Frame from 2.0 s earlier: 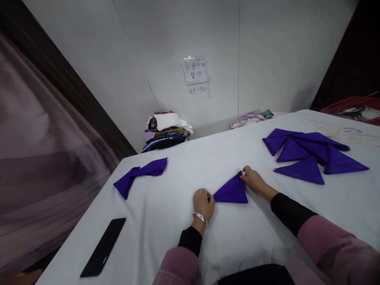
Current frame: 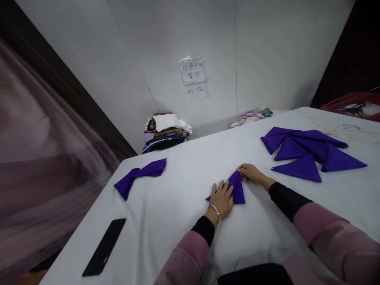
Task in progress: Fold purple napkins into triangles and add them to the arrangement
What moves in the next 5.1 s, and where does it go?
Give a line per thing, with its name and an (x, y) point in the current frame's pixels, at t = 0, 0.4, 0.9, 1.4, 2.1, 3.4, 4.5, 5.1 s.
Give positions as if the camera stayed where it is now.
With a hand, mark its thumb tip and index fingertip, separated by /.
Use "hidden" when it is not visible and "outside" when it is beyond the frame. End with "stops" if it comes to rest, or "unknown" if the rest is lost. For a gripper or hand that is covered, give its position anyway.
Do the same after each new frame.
right hand: (237, 169)/(238, 173) (241, 165)/(240, 169) (219, 198)/(214, 183) (228, 182)/(226, 172) (217, 190)/(216, 176) (223, 185)/(228, 175) (226, 187)/(225, 176) (231, 180)/(229, 170)

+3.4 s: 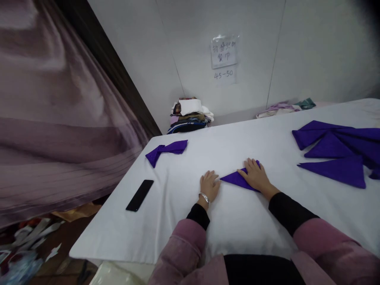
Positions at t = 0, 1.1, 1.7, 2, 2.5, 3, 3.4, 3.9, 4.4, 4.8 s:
left hand: (219, 181)/(219, 175) (251, 183)/(245, 168) (253, 186)/(242, 170) (253, 183)/(246, 167) (255, 182)/(248, 168) stops
right hand: (239, 170)/(245, 162) (241, 171)/(241, 162) (248, 166)/(247, 157) (248, 167)/(247, 158) (250, 165)/(248, 158) (241, 169)/(241, 161) (243, 164)/(244, 156) (243, 163)/(244, 152) (242, 160)/(243, 153) (238, 160)/(239, 151)

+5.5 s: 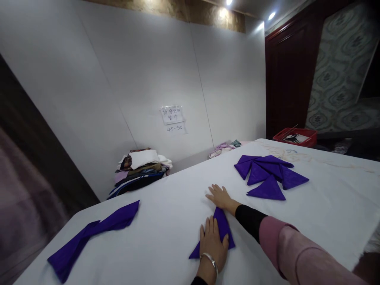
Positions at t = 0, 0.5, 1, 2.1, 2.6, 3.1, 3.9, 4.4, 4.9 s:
purple triangular folded napkin: (217, 233) (217, 234) (216, 236) (215, 237) (216, 227) (216, 228) (215, 225) (216, 227) (214, 226)
left hand: (224, 236)/(215, 218) (223, 236)/(214, 219) (224, 235)/(214, 219) (226, 240)/(220, 220) (233, 248)/(225, 226) (234, 257)/(228, 231) (227, 252)/(223, 230) (230, 254)/(223, 230) (232, 257)/(224, 230)
right hand: (206, 197)/(207, 189) (204, 206)/(203, 197) (204, 210)/(201, 201) (222, 219)/(215, 214) (232, 222)/(230, 220) (221, 243)/(212, 223) (232, 251)/(220, 218) (245, 251)/(233, 222) (222, 253)/(213, 222)

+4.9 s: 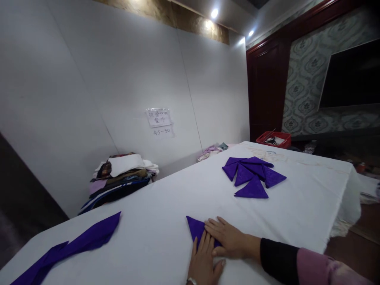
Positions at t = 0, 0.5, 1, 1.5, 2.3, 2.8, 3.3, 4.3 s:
purple triangular folded napkin: (204, 231) (205, 232) (207, 231) (205, 236) (206, 238) (204, 236) (203, 234) (210, 219)
left hand: (223, 261)/(215, 234) (223, 262)/(215, 236) (211, 231)/(206, 218) (197, 221)/(185, 214) (196, 210)/(189, 206) (194, 213)/(189, 206) (190, 202)/(186, 198) (204, 219)/(199, 208)
right hand: (213, 259)/(203, 227) (220, 258)/(209, 226) (219, 254)/(209, 224) (220, 256)/(210, 225) (220, 258)/(209, 227) (221, 252)/(210, 224) (220, 247)/(209, 225) (217, 236)/(216, 217)

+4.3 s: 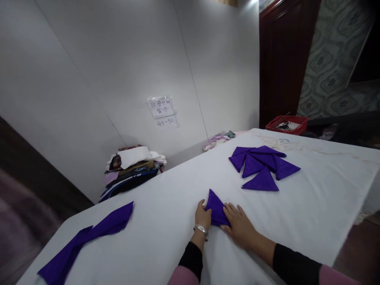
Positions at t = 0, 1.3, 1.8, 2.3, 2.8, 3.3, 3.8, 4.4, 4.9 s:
purple triangular folded napkin: (216, 211) (221, 192) (228, 172) (228, 171) (230, 171) (228, 172) (227, 169) (230, 170) (231, 169)
left hand: (211, 211)/(206, 200) (221, 196)/(218, 191) (225, 172)/(227, 173) (227, 171)/(221, 171) (230, 182)/(227, 174) (226, 184)/(226, 177) (229, 180)/(231, 176) (233, 179)/(237, 178) (230, 178)/(231, 170)
right hand: (223, 228)/(222, 209) (229, 209)/(226, 194) (232, 187)/(231, 178) (236, 187)/(232, 180) (238, 186)/(232, 180) (239, 189)/(231, 182) (240, 183)/(233, 175) (250, 170)/(245, 165) (242, 173)/(237, 169)

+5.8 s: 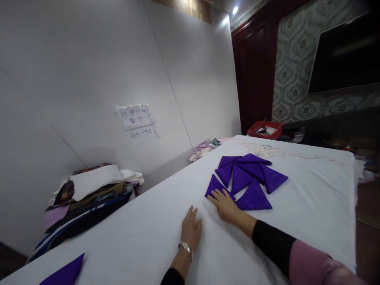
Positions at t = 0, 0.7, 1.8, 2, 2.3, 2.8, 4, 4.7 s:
left hand: (198, 222)/(198, 211) (196, 252)/(198, 238) outside/(190, 270) outside outside outside outside outside
right hand: (218, 208)/(208, 197) (217, 198)/(209, 189) (220, 237)/(210, 222) (229, 219)/(223, 206) (241, 205)/(235, 197) (238, 210)/(233, 204) (218, 235)/(209, 226) outside

